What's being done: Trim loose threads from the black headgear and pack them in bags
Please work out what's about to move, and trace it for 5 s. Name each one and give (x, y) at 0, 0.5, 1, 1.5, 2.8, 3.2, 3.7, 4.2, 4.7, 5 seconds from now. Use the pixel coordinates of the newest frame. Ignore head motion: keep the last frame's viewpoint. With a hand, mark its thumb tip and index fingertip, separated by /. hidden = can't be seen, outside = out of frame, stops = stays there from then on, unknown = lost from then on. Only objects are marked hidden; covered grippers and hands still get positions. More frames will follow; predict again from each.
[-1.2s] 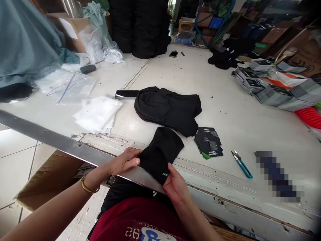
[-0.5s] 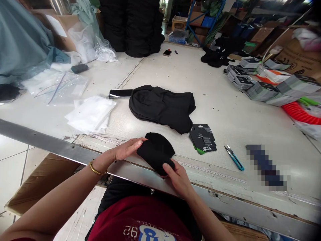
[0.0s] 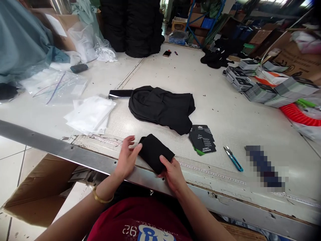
black fabric headgear: (155, 153) (142, 160) (149, 162) (150, 159) (151, 157) (151, 157) (151, 157) (145, 157) (149, 155) (153, 158)
black and green packaging card: (202, 141) (202, 141) (202, 141) (202, 141) (202, 140) (200, 141) (203, 142) (155, 150) (148, 158) (151, 163)
left hand: (140, 144)/(135, 139) (144, 157)/(143, 153) (149, 150)/(146, 148) (150, 146)/(148, 133) (153, 157)/(151, 153) (153, 157)/(151, 151) (153, 158)/(151, 151) (144, 150)/(146, 146) (148, 155)/(148, 150) (152, 159)/(149, 150)
right hand: (160, 155)/(160, 153) (160, 158)/(156, 160) (158, 161)/(159, 162) (154, 161)/(159, 159) (196, 149)/(210, 139) (196, 149)/(209, 140) (199, 148)/(211, 140) (153, 161)/(158, 149) (165, 153)/(166, 148) (158, 155)/(158, 148)

